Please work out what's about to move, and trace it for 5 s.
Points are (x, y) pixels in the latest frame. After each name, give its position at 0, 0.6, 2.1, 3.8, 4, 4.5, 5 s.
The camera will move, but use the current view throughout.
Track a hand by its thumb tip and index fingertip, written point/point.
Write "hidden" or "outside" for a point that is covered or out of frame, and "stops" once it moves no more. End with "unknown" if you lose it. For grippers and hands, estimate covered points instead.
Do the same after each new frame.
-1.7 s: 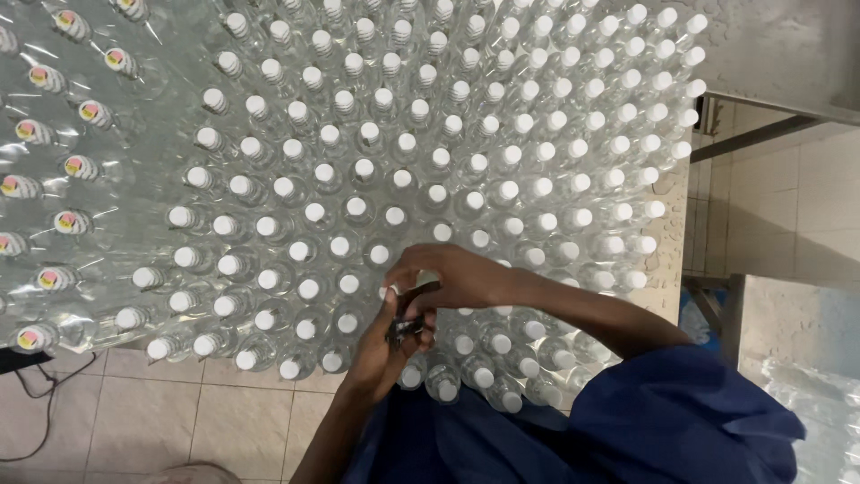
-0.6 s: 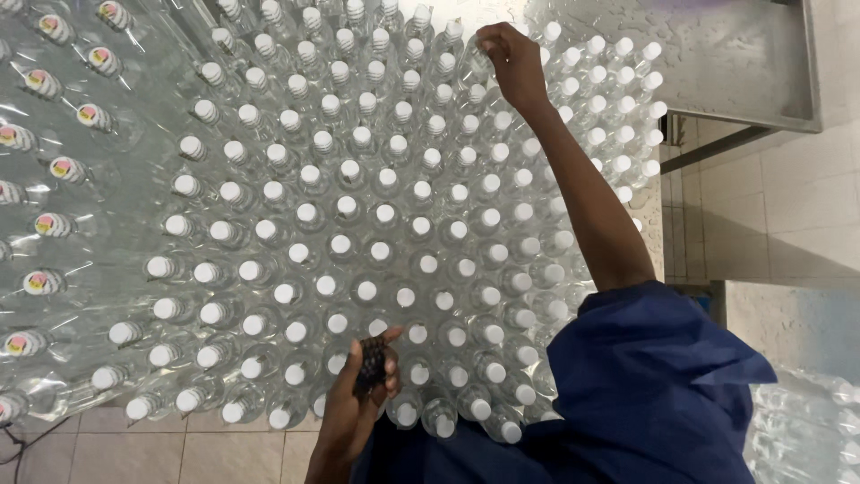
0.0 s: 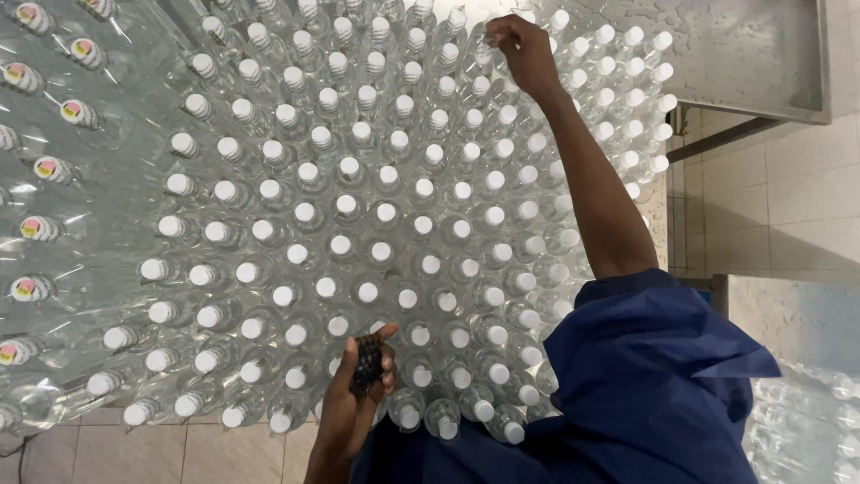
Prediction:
stack of patterned plastic cap seals: (365, 362) (365, 357) (384, 341) (369, 336) (368, 337) (370, 337) (386, 351)
left hand: (350, 340)/(395, 328) (349, 337)/(393, 324) (370, 318)/(412, 310) (353, 316)/(396, 308) (353, 316)/(396, 308) (356, 317)/(398, 308) (370, 327)/(414, 318)
right hand: (506, 37)/(487, 27) (481, 63)/(489, 41) (484, 54)/(480, 52) (521, 17)/(535, 13) (520, 20)/(529, 16) (496, 33)/(504, 21) unknown

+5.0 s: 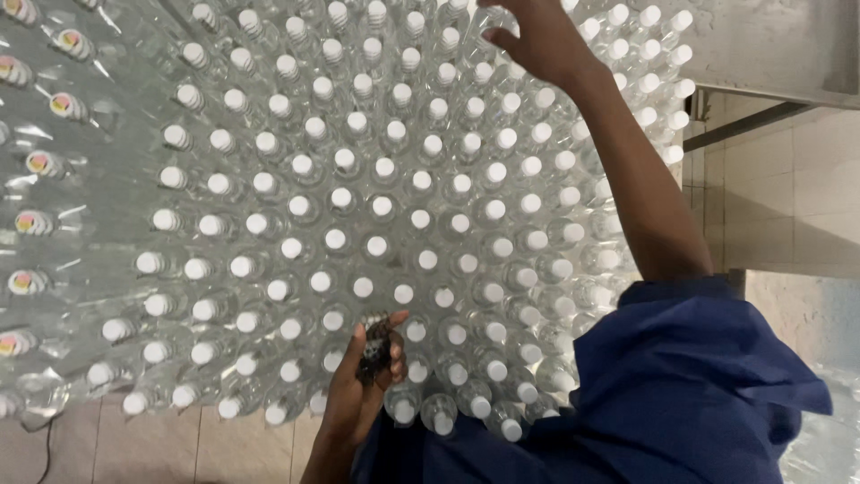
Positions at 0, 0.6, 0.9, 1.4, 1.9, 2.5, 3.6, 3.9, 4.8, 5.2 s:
stack of patterned plastic cap seals: (375, 350) (471, 458) outside outside outside outside (462, 479) (457, 476) (467, 470) (450, 469)
clear plastic cap seal: hidden (474, 415) (492, 432) (481, 415) (485, 413) hidden (524, 459) stops
clear plastic cap seal: hidden hidden hidden hidden hidden outside (511, 421) (509, 400) (515, 412) (507, 392)
left hand: (358, 325)/(405, 316) (460, 432)/(491, 434) (443, 464)/(477, 441) outside outside outside/(484, 464) (460, 459)/(488, 435) (450, 459)/(479, 430) (466, 449)/(493, 428) (444, 455)/(470, 426)

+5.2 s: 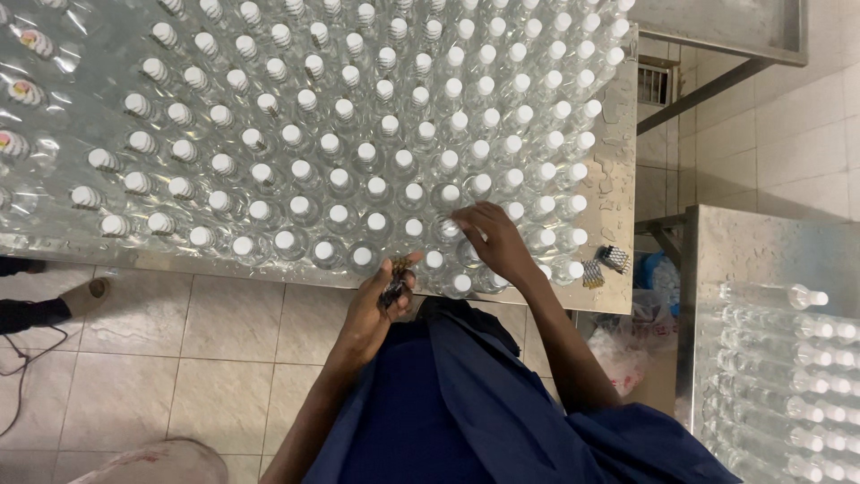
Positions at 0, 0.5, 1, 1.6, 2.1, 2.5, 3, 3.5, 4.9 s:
stack of patterned plastic cap seals: (394, 285) (405, 285) (440, 297) (439, 294) (402, 267) (409, 252) (459, 282) (455, 305) (428, 338)
clear plastic cap seal: hidden hidden (449, 275) (471, 226) (450, 191) (454, 184) hidden hidden hidden
clear plastic cap seal: hidden hidden hidden hidden hidden hidden (475, 275) (498, 257) (440, 231)
clear plastic cap seal: hidden hidden hidden hidden hidden hidden (481, 300) (495, 315) (472, 346)
left hand: (386, 260)/(415, 258) (398, 261)/(426, 255) (439, 264)/(463, 264) (434, 266)/(457, 262) (394, 240)/(421, 234) (401, 226)/(428, 224) (461, 274)/(478, 273) (479, 300)/(484, 296) (452, 333)/(455, 326)
right hand: (460, 228)/(449, 217) (452, 239)/(453, 228) (451, 278)/(447, 245) (473, 224)/(469, 208) (457, 187)/(447, 180) (465, 180)/(456, 171) (477, 281)/(458, 259) (490, 265)/(488, 237) (435, 223)/(435, 215)

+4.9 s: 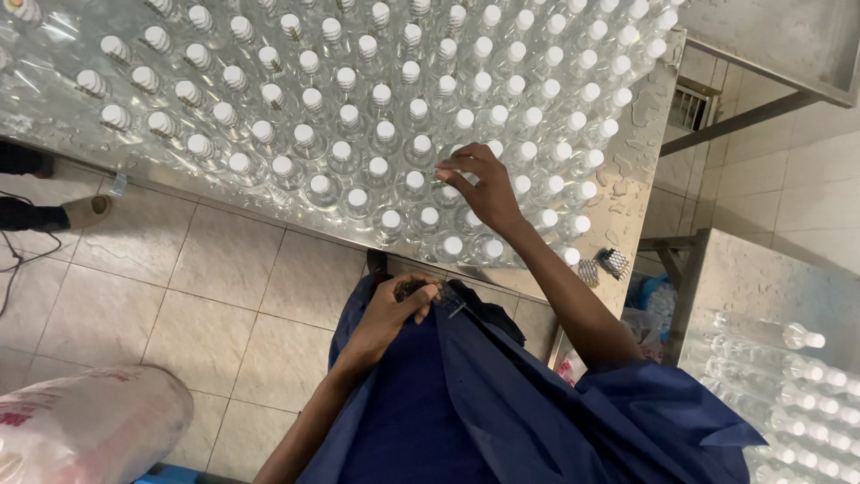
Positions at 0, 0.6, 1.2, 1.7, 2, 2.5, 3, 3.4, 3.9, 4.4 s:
stack of patterned plastic cap seals: (408, 288) (405, 270) (411, 248) (403, 239) (407, 236) (407, 232) (407, 229) (411, 228) (401, 207) (398, 201)
clear plastic cap seal: (451, 304) (449, 286) (452, 262) (444, 244) (448, 240) (447, 238) (447, 237) (450, 235) (436, 194) (471, 148)
left hand: (434, 285)/(438, 282) (429, 267)/(437, 266) (437, 244)/(443, 246) (428, 233)/(435, 233) (433, 229)/(440, 231) (431, 223)/(439, 227) (432, 221)/(439, 223) (434, 220)/(442, 221) (422, 198)/(428, 194) (417, 190)/(425, 180)
right hand: (439, 175)/(440, 166) (448, 172)/(446, 165) (457, 183)/(462, 170) (447, 169)/(445, 161) (450, 160)/(445, 153) (458, 179)/(442, 167) (453, 192)/(446, 169) (449, 194)/(445, 173) (441, 201)/(451, 166) (469, 149)/(472, 130)

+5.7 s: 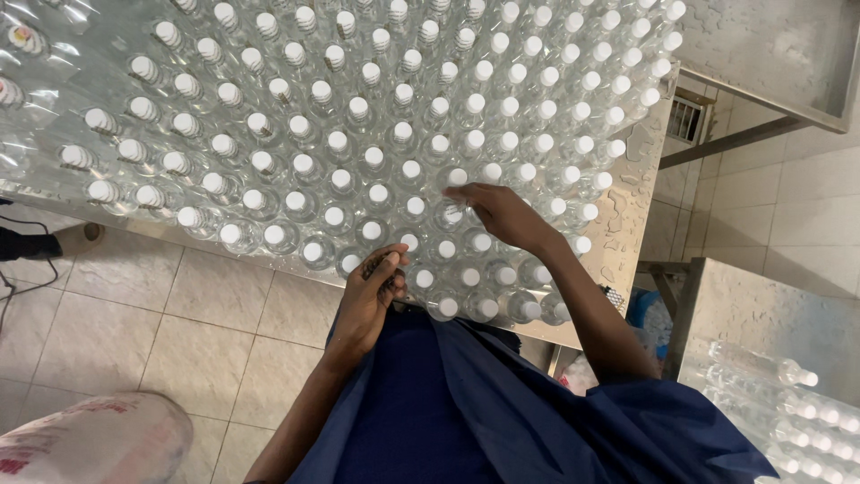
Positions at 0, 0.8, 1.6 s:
right hand: (474, 204)/(445, 193) (453, 225)/(444, 208) (453, 228)/(451, 200)

